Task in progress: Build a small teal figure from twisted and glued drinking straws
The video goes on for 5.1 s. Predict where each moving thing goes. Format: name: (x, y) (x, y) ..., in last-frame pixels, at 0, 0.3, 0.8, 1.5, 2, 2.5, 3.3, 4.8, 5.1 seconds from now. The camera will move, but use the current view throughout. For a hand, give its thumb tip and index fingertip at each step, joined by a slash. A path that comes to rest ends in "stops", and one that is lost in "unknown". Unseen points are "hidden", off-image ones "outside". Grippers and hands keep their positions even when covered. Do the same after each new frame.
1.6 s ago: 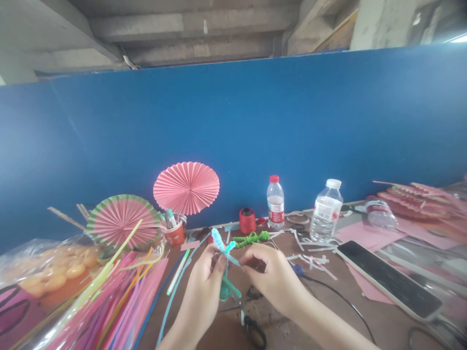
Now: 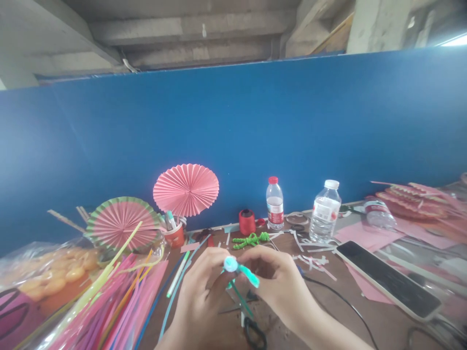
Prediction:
teal and light blue twisted figure: (235, 273) (242, 270) (242, 263) (230, 273) (233, 291) (238, 290) (220, 293) (220, 298) (221, 301)
left hand: (229, 272)/(234, 268) (230, 272)/(239, 267) (233, 271)/(238, 263) (232, 266)/(241, 260) (234, 271)/(244, 278) (234, 283)/(239, 298) (228, 287)/(227, 292) (233, 275)/(236, 278) (235, 282)/(238, 283)
right hand: (240, 276)/(237, 268) (240, 276)/(240, 272) (246, 265)/(239, 263) (241, 271)/(237, 275) (251, 268)/(250, 279) (253, 271)/(254, 283) (240, 280)/(246, 289) (239, 277)/(238, 288) (238, 280)/(243, 289)

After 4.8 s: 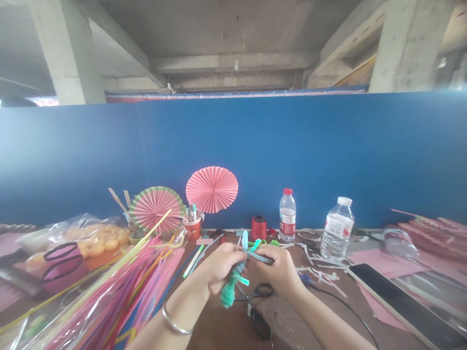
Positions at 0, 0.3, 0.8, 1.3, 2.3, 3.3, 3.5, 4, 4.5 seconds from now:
teal and light blue twisted figure: (236, 270) (237, 273) (237, 261) (236, 261) (235, 264) (240, 266) (240, 261) (229, 264) (229, 259)
left hand: (249, 254)/(251, 258) (250, 259)/(252, 262) (245, 240)/(247, 245) (246, 243)/(248, 250) (246, 253)/(246, 261) (245, 262)/(241, 270) (239, 261)/(233, 271) (243, 255)/(242, 264) (239, 246)/(238, 256)
right hand: (253, 257)/(251, 267) (252, 259)/(256, 270) (259, 247)/(258, 258) (255, 251)/(256, 261) (257, 257)/(258, 268) (256, 252)/(258, 262) (258, 245)/(258, 256) (255, 256)/(253, 265) (252, 265)/(254, 277)

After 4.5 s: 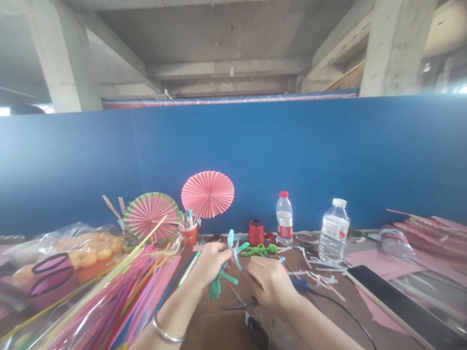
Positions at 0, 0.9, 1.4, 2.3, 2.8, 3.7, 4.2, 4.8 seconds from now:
teal and light blue twisted figure: (225, 266) (236, 269) (227, 268) (223, 264) (241, 271) (241, 271) (223, 262) (238, 268)
left hand: (235, 252)/(234, 262) (238, 267)/(232, 279) (236, 249)/(237, 259) (232, 245)/(231, 259) (240, 271)/(234, 280) (238, 271)/(232, 280) (233, 242)/(232, 253) (238, 267)/(232, 276)
right hand: (248, 272)/(250, 284) (255, 252)/(254, 260) (252, 268)/(244, 271) (248, 267)/(243, 270) (256, 255)/(255, 260) (253, 259)/(252, 262) (249, 258)/(246, 261) (253, 249)/(256, 259)

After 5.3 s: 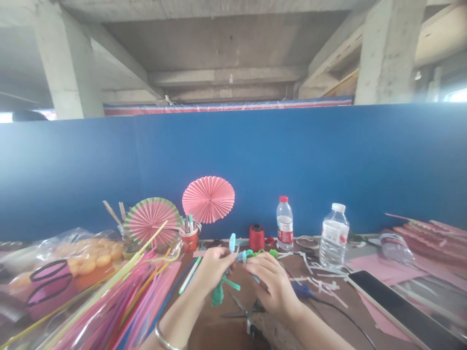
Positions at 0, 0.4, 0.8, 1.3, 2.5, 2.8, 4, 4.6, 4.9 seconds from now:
teal and light blue twisted figure: (226, 271) (228, 273) (239, 267) (236, 282) (241, 315) (243, 317) stops
left hand: (237, 254)/(234, 266) (240, 256)/(239, 265) (243, 265)/(240, 276) (247, 264)/(248, 278) (238, 284)/(244, 289) (246, 291)/(251, 299) (249, 297)/(253, 299) (250, 299)/(248, 295) (247, 297)/(245, 296)
right hand: (254, 277)/(242, 274) (257, 258)/(257, 258) (249, 272)/(246, 266) (251, 262)/(252, 266) (244, 285)/(247, 280) (251, 292)/(255, 294) (252, 290)/(257, 289) (249, 297)/(262, 296) (248, 299)/(261, 297)

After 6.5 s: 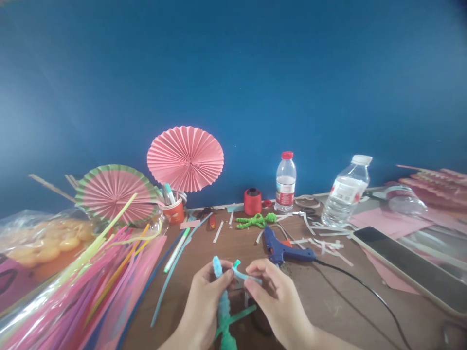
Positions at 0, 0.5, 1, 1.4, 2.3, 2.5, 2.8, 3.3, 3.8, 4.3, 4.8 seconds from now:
teal and light blue twisted figure: (224, 306) (222, 319) (223, 314) (224, 320) (222, 315) (220, 323) (216, 324) (221, 320) (223, 320) stops
left hand: (233, 269)/(232, 268) (245, 292)/(242, 290) (237, 273)/(235, 273) (241, 284)/(238, 281) (236, 274)/(233, 273) (240, 288)/(239, 283) (241, 293)/(242, 290) (240, 284)/(238, 280) (239, 280)/(236, 278) (237, 278)/(238, 280) (240, 281)/(244, 285)
right hand: (247, 281)/(248, 276) (245, 270)/(249, 269) (249, 286)/(242, 295) (247, 281)/(246, 286) (252, 282)/(247, 274) (246, 283)/(248, 270) (250, 282)/(246, 270) (251, 284)/(244, 278) (253, 278)/(246, 273) (246, 271)/(252, 281) (248, 278)/(253, 281)

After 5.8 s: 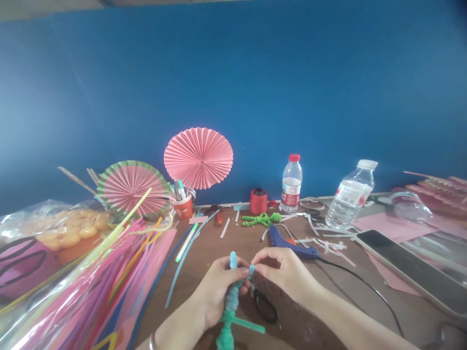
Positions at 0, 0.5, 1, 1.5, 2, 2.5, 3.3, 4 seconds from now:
teal and light blue twisted figure: (232, 301) (245, 299) (254, 297) (255, 303) (249, 302) (256, 298) (260, 308) (259, 310)
left hand: (251, 269)/(249, 268) (248, 261)/(252, 263) (245, 262)/(248, 264) (248, 264)/(255, 274) (244, 260)/(249, 270) (241, 260)/(244, 264) (248, 268)/(251, 278) (247, 269)/(247, 279)
right hand: (258, 266)/(255, 268) (259, 253)/(260, 258) (255, 265)/(252, 266) (253, 271)/(248, 275) (256, 270)/(254, 269) (263, 258)/(260, 263) (259, 258)/(260, 277) (257, 260)/(258, 280)

